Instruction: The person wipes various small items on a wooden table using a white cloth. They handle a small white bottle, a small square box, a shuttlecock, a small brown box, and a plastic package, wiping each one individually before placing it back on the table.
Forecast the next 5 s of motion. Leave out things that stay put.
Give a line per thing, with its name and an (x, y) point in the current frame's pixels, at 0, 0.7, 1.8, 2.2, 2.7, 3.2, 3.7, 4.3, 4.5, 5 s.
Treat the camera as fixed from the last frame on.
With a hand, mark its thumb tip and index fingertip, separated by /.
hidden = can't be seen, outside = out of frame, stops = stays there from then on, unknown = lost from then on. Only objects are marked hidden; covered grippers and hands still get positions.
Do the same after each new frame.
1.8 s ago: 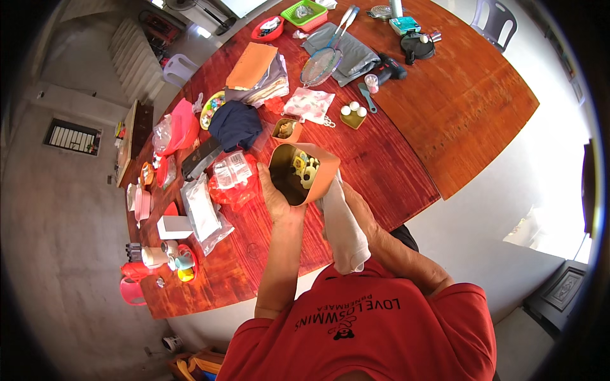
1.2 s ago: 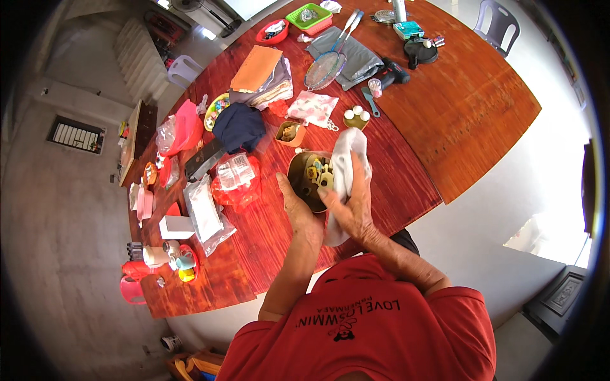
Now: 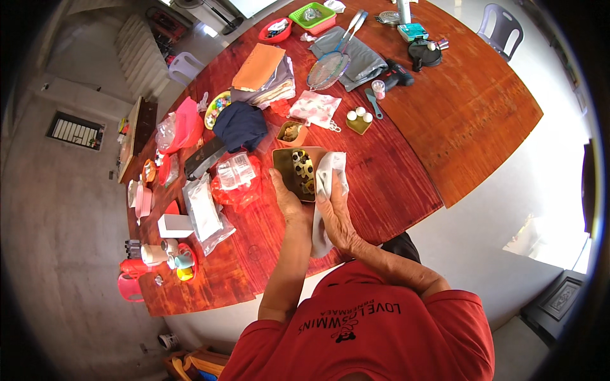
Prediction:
white cloth: (327, 190) (348, 210) (331, 161) (349, 233) (379, 207) (376, 199) (390, 179) (394, 188) (393, 188) (349, 137)
brown square box with gear-like pieces: (299, 172) (308, 178) (330, 200) (321, 188) (352, 171) (342, 148) (341, 142) (340, 131) stops
shuttlecock: hidden hidden hidden (305, 156) (305, 156) (305, 156) (305, 156) (305, 156) (305, 156) (333, 154)
left hand: (271, 170)/(294, 158) (280, 169)/(290, 161) (302, 185)/(306, 186) (297, 180)/(304, 181) (336, 173)/(340, 177) (334, 165)/(332, 169) (336, 161)/(333, 160) (320, 161)/(306, 172) (310, 162)/(297, 166) (321, 149)/(332, 144)
right hand: (321, 191)/(337, 165) (337, 155)/(316, 160) (338, 151)/(315, 161) (343, 188)/(327, 195) (379, 172)/(372, 177) (367, 184)/(362, 184) (385, 166)/(381, 169) (390, 177)/(386, 178) (388, 176)/(384, 178) (350, 145)/(344, 129)

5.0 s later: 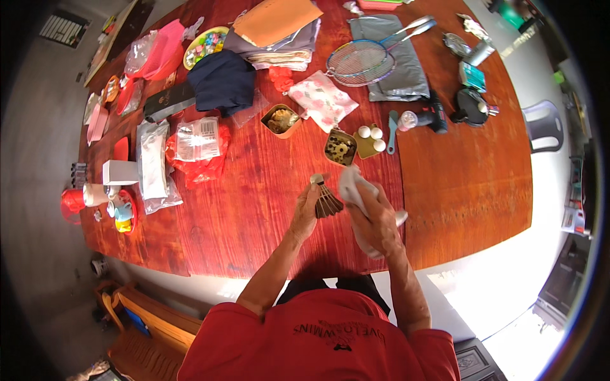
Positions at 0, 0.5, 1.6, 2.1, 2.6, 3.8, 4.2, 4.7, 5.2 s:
white cloth: (356, 198) (356, 253) (317, 313) (314, 324) (309, 297) (307, 323) (318, 315) (317, 318) (312, 322)
shuttlecock: (325, 198) (301, 252) (280, 306) (277, 305) (276, 300) (275, 275) (281, 296) (278, 302) (278, 328)
left hand: (314, 184)/(328, 176) (298, 237)/(313, 226) (299, 300)/(279, 287) (298, 303)/(288, 288) (271, 283)/(280, 261) (248, 250)/(279, 241) (263, 268)/(281, 257) (288, 293)/(287, 275) (273, 313)/(285, 294)
right hand: (352, 209)/(356, 184) (358, 270)/(348, 254) (302, 303)/(304, 285) (302, 310)/(294, 288) (301, 303)/(307, 285) (312, 329)/(297, 315) (315, 314)/(307, 305) (316, 326)/(309, 317) (307, 313)/(304, 295)

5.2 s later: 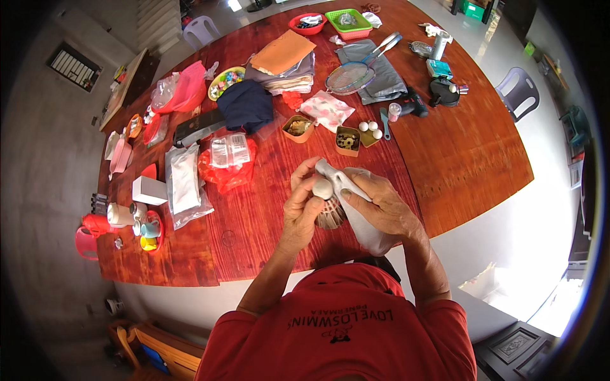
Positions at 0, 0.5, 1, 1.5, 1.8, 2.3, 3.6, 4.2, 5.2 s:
white cloth: (355, 208) (333, 186) (354, 208) (350, 241) (332, 206) (328, 214) (344, 208) (352, 202) (402, 197)
shuttlecock: (328, 204) (320, 202) (310, 191) (306, 189) (318, 189) (316, 191) (333, 232) (339, 201) (380, 152)
left hand: (321, 197)/(328, 179) (296, 175)/(322, 170) (286, 172)/(311, 169) (285, 179)/(306, 174) (293, 179)/(324, 176) (290, 179)/(314, 177) (343, 240)/(344, 222) (339, 190)/(345, 191) (384, 156)/(380, 145)
right hand: (349, 194)/(342, 178) (348, 202)/(336, 183) (339, 182)/(333, 173) (343, 236)/(337, 227) (337, 214)/(327, 203) (336, 219)/(328, 214) (348, 224)/(341, 205) (356, 214)/(353, 201) (402, 204)/(401, 195)

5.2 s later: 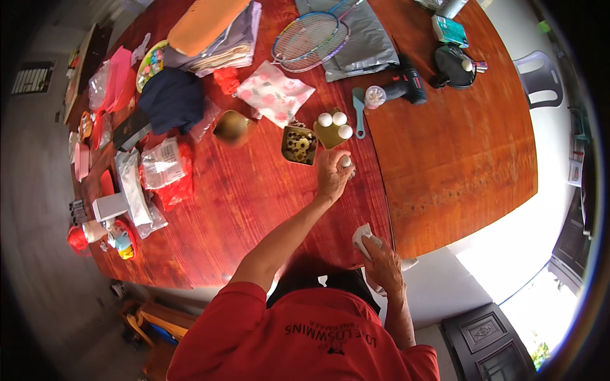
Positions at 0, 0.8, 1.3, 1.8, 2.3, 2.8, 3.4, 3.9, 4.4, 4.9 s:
white cloth: (364, 243) (361, 236) (351, 240) (323, 222) (243, 279) (240, 308) (249, 308) (241, 301) (263, 319) (248, 312)
shuttlecock: (346, 166) (356, 150) stops
brown square box with tan crumpled contents: (232, 128) (232, 128) (237, 130) (260, 193) (247, 266) (230, 285) (241, 314) (213, 266) (218, 297) (231, 299)
left hand: (352, 168)/(347, 154) (295, 132)/(273, 129) (237, 138)/(240, 137) (251, 198)/(257, 189) (221, 249)/(243, 237) (199, 271)/(220, 257) (212, 299)/(231, 282) (177, 263)/(197, 244) (175, 294)/(183, 255) (199, 287)/(216, 254)
right hand: (362, 253)/(363, 238) (360, 249)/(361, 235) (351, 250)/(352, 238) (322, 234)/(323, 214) (244, 295)/(240, 280) (231, 307)/(227, 286) (223, 304)/(225, 276) (236, 306)/(245, 267) (248, 314)/(238, 291) (210, 303)/(212, 284)

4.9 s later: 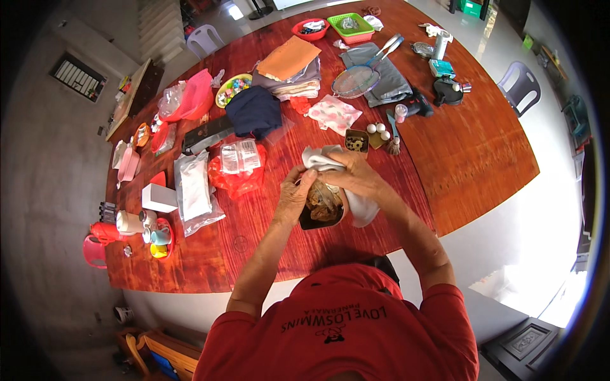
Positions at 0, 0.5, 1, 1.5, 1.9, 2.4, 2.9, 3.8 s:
white cloth: (348, 190) (333, 167) (325, 165) (323, 184) (326, 212) (339, 197) (338, 218) (327, 172)
brown square box with tan crumpled contents: (323, 204) (312, 180) (300, 180) (302, 191) (299, 186) (316, 200) (312, 194) (319, 209)
left hand: (309, 168)/(316, 166) (294, 164)/(324, 158) (283, 167)/(305, 160) (284, 170)/(304, 164) (272, 171)/(292, 164) (290, 180)/(313, 176) (289, 176)/(297, 181) (333, 233)/(310, 176)
right hand: (320, 176)/(322, 165) (323, 197)/(327, 176) (318, 189)/(321, 170) (324, 166)/(321, 149) (322, 173)/(308, 180) (340, 171)/(321, 174) (341, 194)/(332, 188) (326, 198)/(321, 177)

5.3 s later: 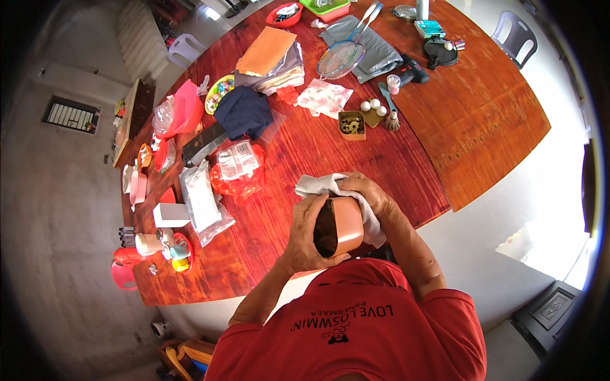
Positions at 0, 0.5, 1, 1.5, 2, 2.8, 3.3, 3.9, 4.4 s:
white cloth: (348, 192) (350, 241) (372, 187) (374, 180) (371, 163) (331, 157) (328, 177) (322, 168) (352, 166)
brown square box with tan crumpled contents: (338, 226) (329, 179) (356, 189) (354, 181) (340, 164) (310, 172) (269, 176) (304, 195) (298, 189)
left hand: (348, 254)/(326, 197) (346, 198)/(311, 159) (365, 205)/(352, 164) (358, 196)/(352, 154) (325, 153)/(315, 160) (309, 185)/(289, 142) (251, 188)/(247, 143) (307, 206)/(284, 145) (284, 207)/(285, 149)
right hand: (337, 183)/(322, 187) (347, 199)/(327, 206) (367, 159)/(364, 161) (357, 171)/(356, 158) (351, 171)/(378, 148) (330, 146)/(319, 142) (327, 175)/(326, 156) (317, 169)/(317, 155) (346, 138)/(339, 134)

